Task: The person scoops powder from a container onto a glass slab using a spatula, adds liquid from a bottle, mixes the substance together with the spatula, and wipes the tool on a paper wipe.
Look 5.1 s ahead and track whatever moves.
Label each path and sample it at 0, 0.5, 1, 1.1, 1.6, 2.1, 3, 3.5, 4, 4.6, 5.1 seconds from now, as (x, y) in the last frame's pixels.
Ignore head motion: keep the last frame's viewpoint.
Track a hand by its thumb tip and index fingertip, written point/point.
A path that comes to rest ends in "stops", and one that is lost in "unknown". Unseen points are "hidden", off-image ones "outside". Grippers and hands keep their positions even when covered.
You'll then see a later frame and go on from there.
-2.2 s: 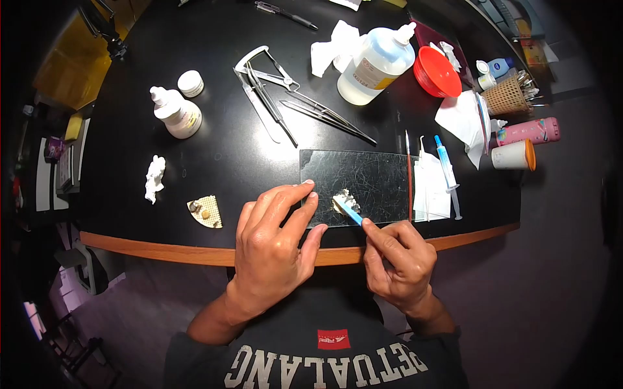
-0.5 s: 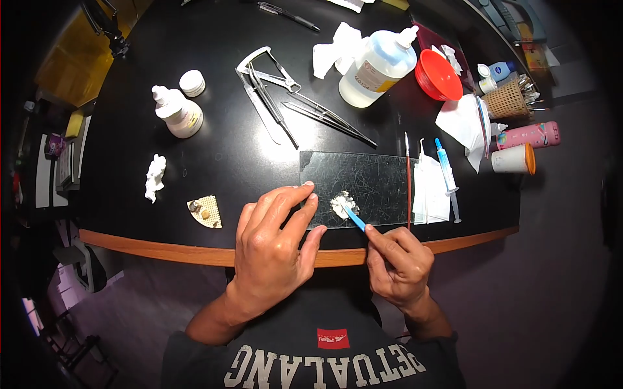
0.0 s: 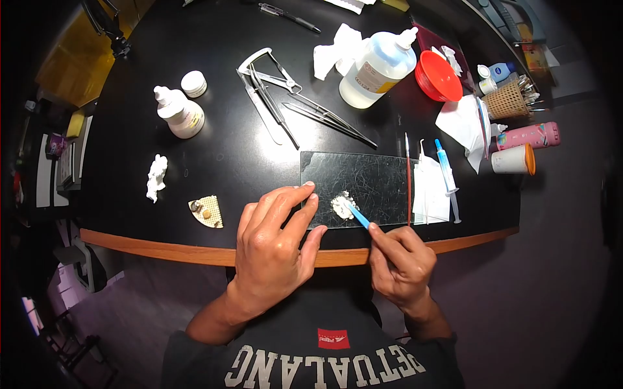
blue mixing spatula: (367, 225) (365, 224) (361, 228) (363, 226) (368, 223) (371, 224) (369, 228) (370, 228) (371, 227) (387, 229) (388, 231)
right hand: (376, 241)/(372, 223) (375, 243)/(370, 224) (372, 245)/(368, 227) (373, 243)/(369, 225) (378, 241)/(373, 221) (380, 241)/(377, 222) (378, 242)/(376, 227) (378, 243)/(376, 228) (380, 246)/(378, 229) (396, 247)/(397, 232) (397, 248)/(396, 233)

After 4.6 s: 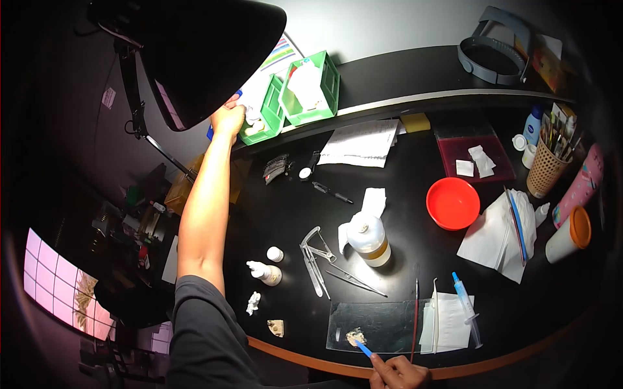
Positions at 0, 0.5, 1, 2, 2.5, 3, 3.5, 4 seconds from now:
left hand: (243, 106)/(235, 94) (233, 117)/(230, 100) (233, 116)/(232, 99) (234, 117)/(236, 102) (233, 115)/(235, 101) (233, 115)/(235, 102) (229, 121)/(221, 104) (360, 262)/(351, 203)

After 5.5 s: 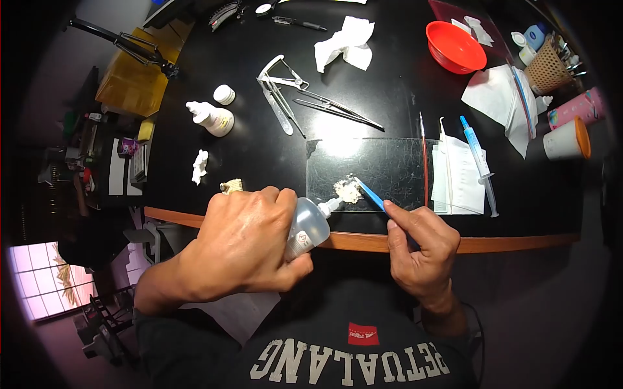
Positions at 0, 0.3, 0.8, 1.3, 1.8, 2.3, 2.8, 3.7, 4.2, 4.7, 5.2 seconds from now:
blue mixing spatula: (381, 203) (381, 205) (381, 205) (381, 206) (382, 209) (362, 215) (369, 216) (372, 213) (364, 219) stops
large translucent squeeze bottle: (289, 230) (293, 227) (292, 226) (293, 223) (282, 174) (382, 46) stops
left hand: (296, 257)/(274, 217) (301, 253)/(275, 215) (300, 251)/(273, 213) (302, 247)/(274, 211) (286, 205)/(279, 145) (401, 61)/(364, 30) (328, 118)/(328, 77) (309, 210)/(309, 190) stops
right hand: (394, 220)/(389, 200) (391, 223)/(388, 200) (393, 222)/(388, 201) (390, 223)/(387, 201) (391, 226)/(388, 204) (374, 235)/(368, 216) (377, 239)/(369, 216) (380, 233)/(369, 210) (376, 235)/(367, 214) (381, 234)/(368, 211) (382, 230)/(371, 208)

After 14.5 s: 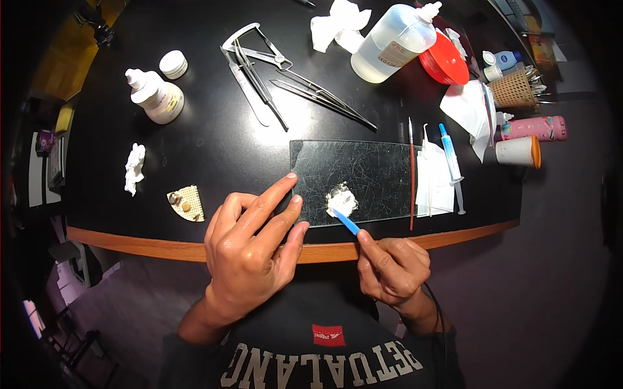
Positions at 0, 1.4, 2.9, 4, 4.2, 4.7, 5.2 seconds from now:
blue mixing spatula: (354, 230) (362, 229) (366, 223) (367, 223) (373, 224) (455, 247) (456, 244)
left hand: (293, 226)/(295, 202) (292, 225)/(295, 202) (293, 227)/(295, 203) (292, 225)/(295, 202) (292, 225)/(295, 202) (345, 216)/(360, 198) (439, 209)/(439, 201)
right hand: (365, 248)/(360, 229) (372, 243)/(369, 227) (377, 240)/(372, 223) (375, 242)/(372, 219) (380, 248)/(376, 224) (453, 256)/(459, 241) (455, 252)/(462, 239)

